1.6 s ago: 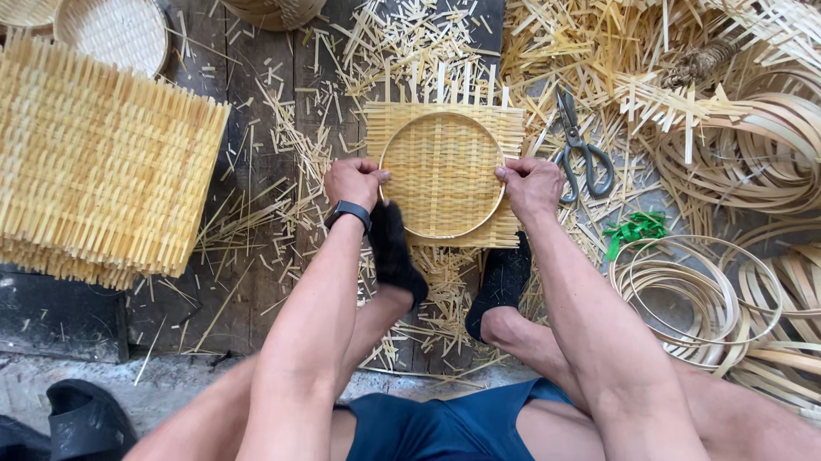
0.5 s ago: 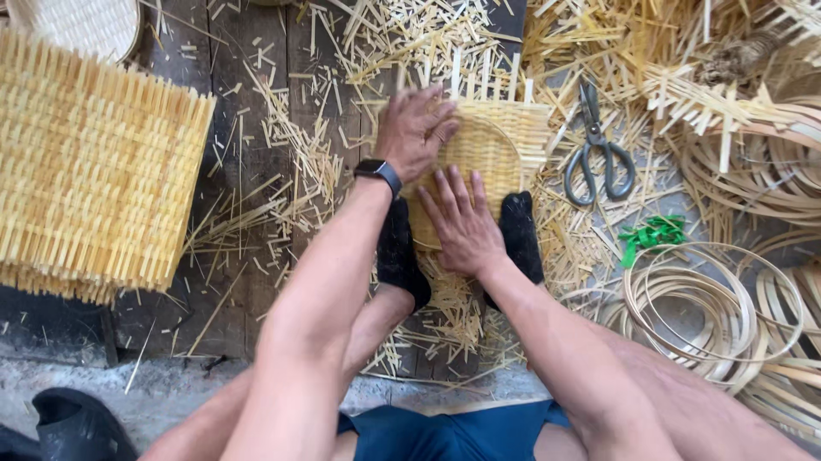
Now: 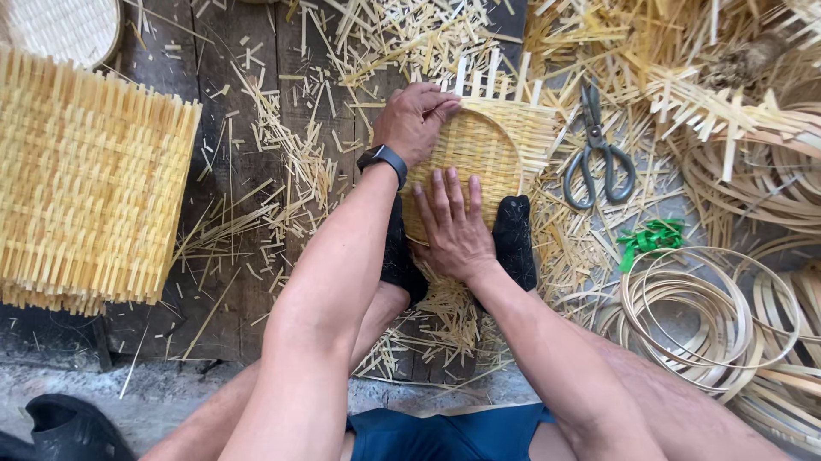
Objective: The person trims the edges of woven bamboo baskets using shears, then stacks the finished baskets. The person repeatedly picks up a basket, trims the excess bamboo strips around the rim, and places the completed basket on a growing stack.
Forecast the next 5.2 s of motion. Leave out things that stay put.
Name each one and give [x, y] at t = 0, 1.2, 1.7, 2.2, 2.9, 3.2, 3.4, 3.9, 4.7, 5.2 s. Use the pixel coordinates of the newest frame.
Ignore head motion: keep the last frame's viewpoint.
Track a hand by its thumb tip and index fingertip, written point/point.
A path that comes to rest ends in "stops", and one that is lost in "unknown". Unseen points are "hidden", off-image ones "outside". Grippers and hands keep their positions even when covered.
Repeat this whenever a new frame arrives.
round woven bamboo basket: [470, 173] [456, 169] [449, 169] [447, 171] [449, 170] [521, 128] [472, 200] [454, 184] [430, 186] [450, 197]
round wooden mold with handle: hidden hidden hidden hidden hidden [531, 98] [478, 190] [456, 181] [435, 184] [453, 192]
large metal shears: [597, 151] [597, 151] [597, 151] [597, 151] [597, 151] [597, 151] [596, 167] [597, 188] [501, 208] [527, 198]
left hand: [456, 108]/[453, 103] [462, 85]/[445, 107] [453, 87]/[435, 109] [384, 114]/[370, 116] [399, 145]/[399, 146] [482, 167]/[489, 123] [457, 240]/[477, 235] [499, 208]/[434, 135] [453, 226]/[432, 151] [494, 201]/[439, 155]
right hand: [413, 243]/[420, 184] [488, 100]/[483, 102] [502, 96]/[496, 138] [399, 105]/[426, 98] [528, 81]/[529, 79] [675, 212]/[682, 209] [596, 208]/[622, 195] [577, 230]/[575, 220] [484, 229]/[497, 247] [531, 217]/[566, 200]

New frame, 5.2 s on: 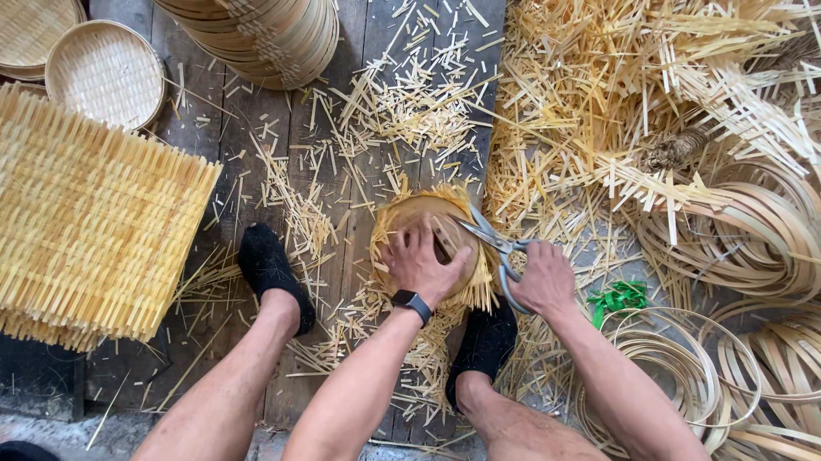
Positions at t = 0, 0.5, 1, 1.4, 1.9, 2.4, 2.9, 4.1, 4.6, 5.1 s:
round woven bamboo basket: [428, 246] [429, 250] [426, 254] [423, 252] [425, 252] [430, 260] [430, 253] [425, 254] [431, 256] [424, 262]
round wooden mold with handle: [431, 242] [432, 246] [431, 255] [426, 254] [427, 252] [431, 260] [432, 253] [429, 252] [433, 258] [428, 268]
large metal shears: [498, 250] [498, 237] [506, 234] [500, 229] [505, 235] [503, 231] [493, 231] [500, 228] [497, 230] [495, 234]
left hand: [467, 251]/[420, 210] [464, 267]/[436, 212] [447, 288]/[453, 235] [452, 284]/[452, 230] [458, 273]/[415, 210] [446, 292]/[440, 215] [470, 259]/[427, 222] [452, 277]/[418, 212] [434, 295]/[451, 226] [425, 298]/[457, 244]
right hand: [502, 267]/[532, 252] [517, 243]/[531, 240] [525, 238]/[535, 234] [523, 228]/[531, 229] [523, 235]/[536, 233] [519, 242]/[536, 229] [518, 241]/[530, 224] [512, 241]/[533, 229] [512, 243]/[531, 230] [507, 255]/[530, 233]

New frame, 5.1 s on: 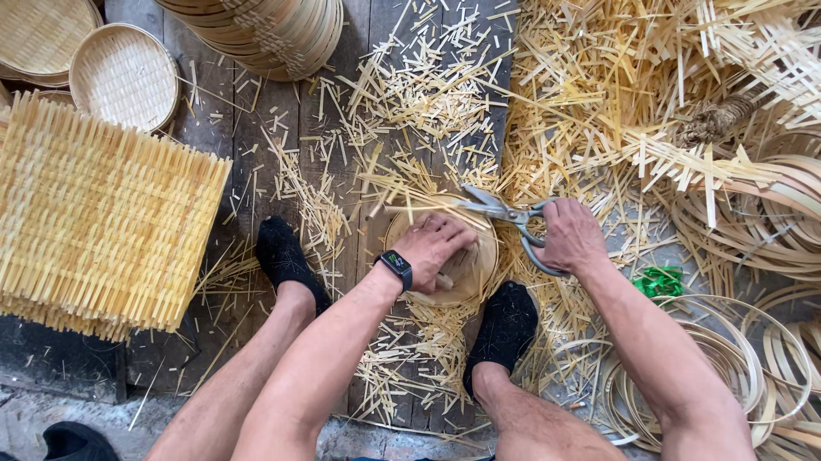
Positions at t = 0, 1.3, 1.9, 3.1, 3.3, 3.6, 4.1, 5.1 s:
large metal shears: [514, 219] [582, 221] [672, 120] [596, 234] stops
left hand: [443, 285]/[474, 230] [441, 297]/[486, 247] [406, 195]/[346, 170] [473, 205]/[463, 199] [471, 205]/[459, 199] [451, 184]/[451, 184] [402, 234]/[389, 230] [426, 273]/[427, 269]
right hand: [527, 239]/[552, 216] [577, 240]/[601, 246] [639, 133]/[677, 144] [489, 239]/[492, 236] [491, 239]/[496, 236] [491, 248]/[498, 240] [494, 261]/[496, 257] [490, 255]/[486, 261]

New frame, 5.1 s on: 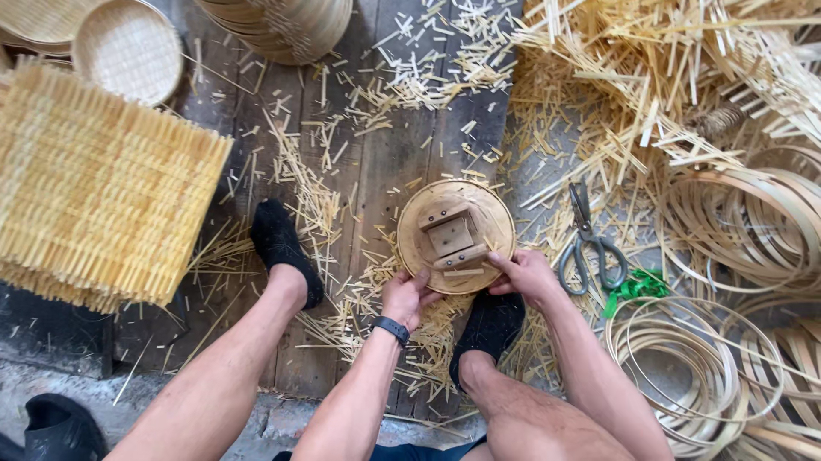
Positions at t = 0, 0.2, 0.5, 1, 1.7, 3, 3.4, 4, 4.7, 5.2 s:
round woven bamboo basket: [455, 237] [454, 232] [458, 231] [448, 230] [473, 184] [374, 184] [378, 191] [434, 197] outside outside
round wooden mold with handle: [454, 238] [454, 236] [458, 233] [449, 234] [482, 207] [488, 204] [489, 219] [471, 220] [453, 222] [453, 222]
left hand: [426, 269]/[427, 266] [424, 267]/[425, 264] [418, 266]/[424, 262] [414, 257]/[420, 259] [447, 190]/[449, 175] [301, 134]/[321, 159] [312, 134]/[327, 160] [486, 225]/[466, 189] outside outside
right hand: [490, 256]/[486, 262] [487, 254]/[486, 263] [507, 250]/[503, 247] [498, 239]/[502, 238] [453, 236]/[513, 190] [492, 241]/[506, 200] [510, 265]/[510, 239] [493, 272]/[491, 271] [496, 279]/[497, 277] [497, 281]/[498, 278]

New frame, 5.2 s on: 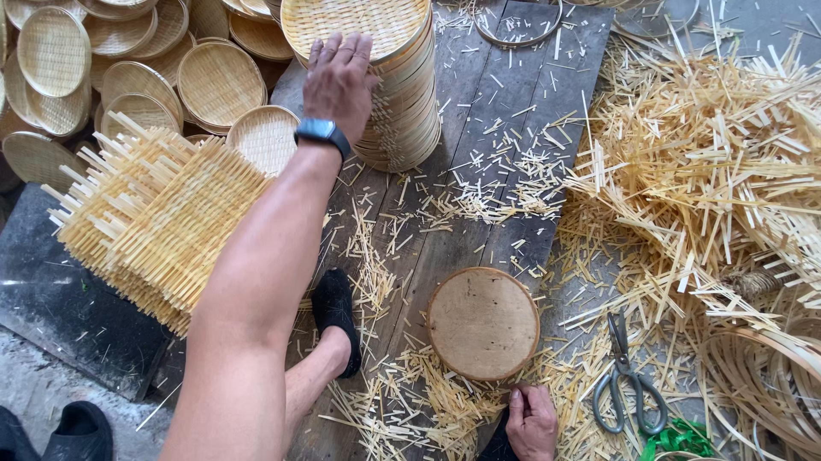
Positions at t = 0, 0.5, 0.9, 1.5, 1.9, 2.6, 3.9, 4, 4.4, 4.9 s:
round woven bamboo basket: [355, 18] [353, 49] hidden hidden hidden hidden hidden hidden hidden hidden
square woven bamboo mat: [180, 224] [209, 238] [201, 237] [491, 331] [494, 320] stops
thin bamboo hoop: hidden hidden hidden hidden hidden outside [555, 313] [536, 305] [497, 298] [487, 306]
left hand: [370, 73]/[368, 33] [271, 274]/[226, 227] [251, 272]/[240, 244] [468, 407]/[488, 377] [437, 308]/[435, 296] [401, 276]/[382, 256] [474, 268]/[475, 293] [453, 255]/[452, 280] [444, 274]/[444, 270] [437, 293]/[439, 277]
right hand: [516, 391]/[517, 388] [514, 396]/[512, 392] [512, 389]/[514, 387] [540, 349]/[540, 336] [536, 345]/[544, 334] outside [663, 306]/[645, 361] [627, 299]/[630, 350] [566, 321]/[567, 317] [551, 326]/[553, 317]

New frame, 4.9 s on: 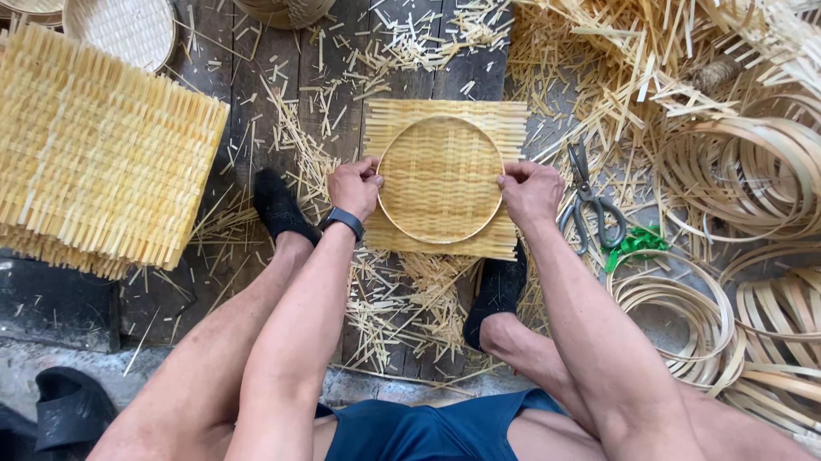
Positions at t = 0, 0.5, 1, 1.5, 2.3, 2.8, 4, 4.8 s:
square woven bamboo mat: [443, 178] [443, 178] [443, 178] [472, 175] [466, 168] [451, 189] [452, 201] [498, 176]
thin bamboo hoop: [440, 179] [450, 183] [450, 186] [466, 192] [457, 191] [448, 202] [442, 206] hidden
left hand: [380, 177]/[377, 159] [392, 186]/[383, 174] [389, 188]/[383, 181] [452, 128]/[452, 119] [456, 120]/[458, 115] [458, 120]/[438, 142] [437, 114]/[428, 91] [477, 121]/[470, 117]
right hand: [502, 178]/[504, 167] [512, 183]/[517, 172] [508, 184]/[514, 175] [431, 239]/[417, 190] [449, 200]/[449, 167] [484, 126]/[480, 126] [439, 120]/[434, 119] [459, 108]/[468, 93]

